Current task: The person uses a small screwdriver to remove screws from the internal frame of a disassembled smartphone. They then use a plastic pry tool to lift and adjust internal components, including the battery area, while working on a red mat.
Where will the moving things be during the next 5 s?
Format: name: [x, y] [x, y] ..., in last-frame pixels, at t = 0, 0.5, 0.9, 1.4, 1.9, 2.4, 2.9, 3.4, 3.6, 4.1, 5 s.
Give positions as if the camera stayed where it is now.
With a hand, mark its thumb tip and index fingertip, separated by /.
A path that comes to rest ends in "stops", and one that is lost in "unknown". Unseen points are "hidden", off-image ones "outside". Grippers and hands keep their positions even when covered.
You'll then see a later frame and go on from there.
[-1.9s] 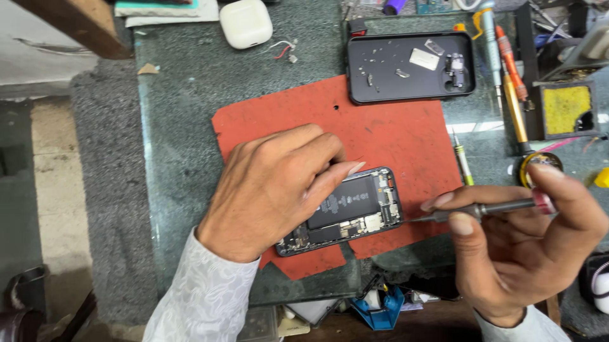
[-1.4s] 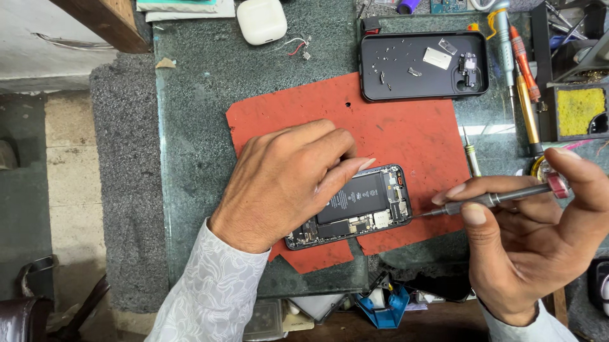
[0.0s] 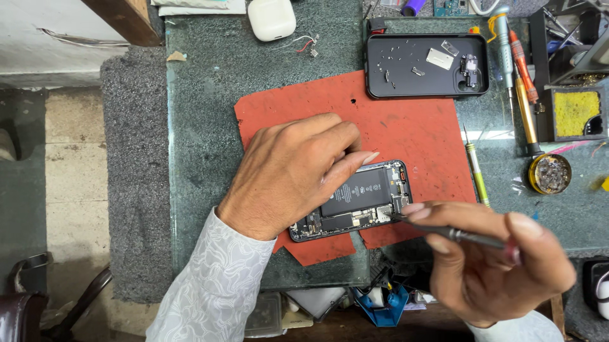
silver screwdriver with red cap: [455, 234] [432, 235] [424, 235] [420, 237] [387, 246] [394, 239] [393, 250] [400, 237] [392, 244] [445, 214] [465, 148]
left hand: [368, 160]/[338, 152] [361, 162]/[337, 150] [362, 162]/[336, 150] [361, 162]/[334, 153] [359, 174]/[330, 152] [361, 173]/[333, 151] [362, 174]/[333, 153] [362, 173]/[334, 153] [363, 175]/[334, 153] [364, 174]/[334, 154] [377, 182]/[366, 164]
right hand: [442, 230]/[518, 209] [420, 233]/[487, 212] [411, 231]/[468, 207] [404, 234]/[455, 215] [372, 253]/[396, 243] [407, 243]/[401, 228] [389, 250]/[400, 240] [404, 243]/[407, 227] [400, 240]/[407, 231] [420, 213]/[502, 158] [440, 150]/[529, 116]

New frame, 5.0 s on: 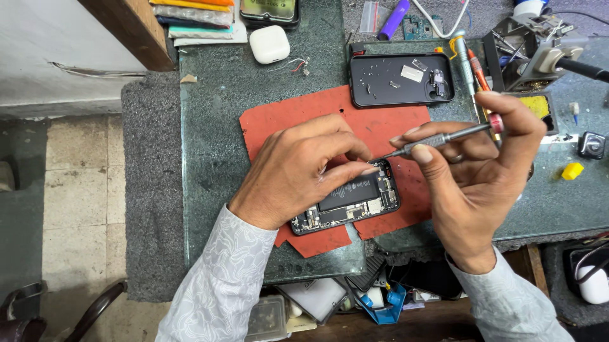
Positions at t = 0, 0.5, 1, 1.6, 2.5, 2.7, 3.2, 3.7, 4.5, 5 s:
silver screwdriver with red cap: [438, 140] [472, 162] [476, 153] [479, 151] [473, 156] [470, 153] [459, 154] [466, 155] [484, 150] [483, 149]
left hand: [369, 173]/[359, 160] [370, 124]/[365, 115] [411, 60]/[406, 49] [399, 41]/[385, 38] [365, 54]/[342, 67] [363, 56]/[342, 68] [363, 54]/[340, 64] [376, 99]/[340, 103] [345, 237]/[342, 165] [353, 238]/[349, 170]
right hand: [419, 143]/[482, 109] [456, 158]/[524, 130] [461, 153]/[525, 127] [463, 151]/[530, 117] [456, 158]/[517, 135] [457, 156]/[517, 135] [450, 157]/[503, 137] [459, 153]/[517, 130] [474, 154]/[537, 133] [473, 155]/[534, 130]

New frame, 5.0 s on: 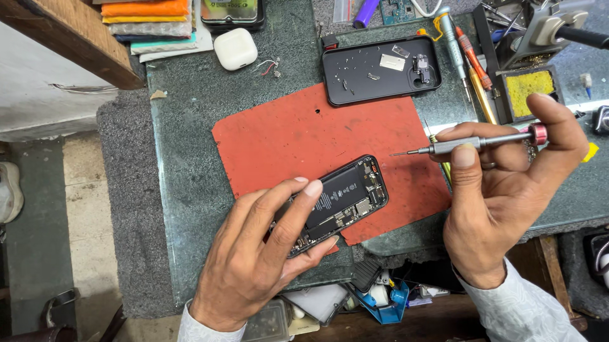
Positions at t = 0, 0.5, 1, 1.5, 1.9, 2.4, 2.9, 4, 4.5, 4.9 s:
opened smartphone with exposed battery: [329, 204] [333, 206] [342, 206] [345, 197] [335, 174] [320, 169] [321, 171] [331, 179] [349, 148] [358, 148]
left hand: [333, 250]/[313, 184] [339, 253]/[319, 161] [374, 247]/[346, 143] [371, 232]/[341, 159] [381, 172]/[324, 136] [362, 165]/[299, 151] [363, 161]/[301, 149] [344, 149]/[316, 148] [372, 178]/[316, 110] [379, 185]/[310, 120]
right hand: [460, 151]/[526, 120] [466, 149]/[508, 143] [471, 142]/[491, 147] [478, 141]/[493, 141] [376, 202]/[395, 154] [370, 187]/[358, 164] [370, 186]/[357, 164] [364, 192]/[364, 166] [431, 144]/[407, 133] [439, 138]/[410, 114]

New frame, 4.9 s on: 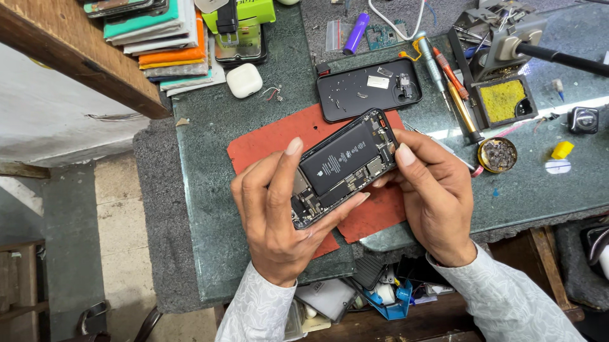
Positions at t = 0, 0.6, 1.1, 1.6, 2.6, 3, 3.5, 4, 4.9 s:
opened smartphone with exposed battery: [340, 165] [331, 178] [341, 197] stops
left hand: [360, 195]/[295, 146] [345, 211]/[307, 157] [352, 228]/[321, 175] [353, 232]/[319, 177] [308, 201]/[279, 164] [290, 201]/[283, 193] [293, 205]/[284, 200] [301, 240]/[266, 192] [311, 254]/[270, 202]
right hand: [409, 154]/[385, 134] [387, 163]/[377, 139] [490, 130]/[494, 130] [404, 92]/[407, 87] [331, 44]/[349, 58] [305, 192]/[304, 182] [323, 201]/[322, 189] [315, 215]/[308, 203] [294, 221]/[291, 205]

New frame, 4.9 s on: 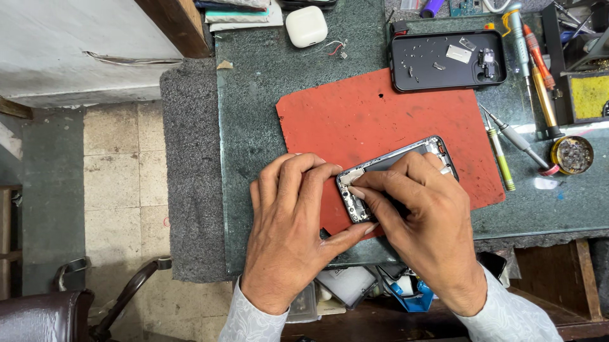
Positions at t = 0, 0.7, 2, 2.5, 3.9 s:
right hand: [359, 193]/[360, 175] [360, 191]/[356, 176] [381, 183]/[383, 174] [442, 158]/[445, 148] [449, 152]/[454, 147]

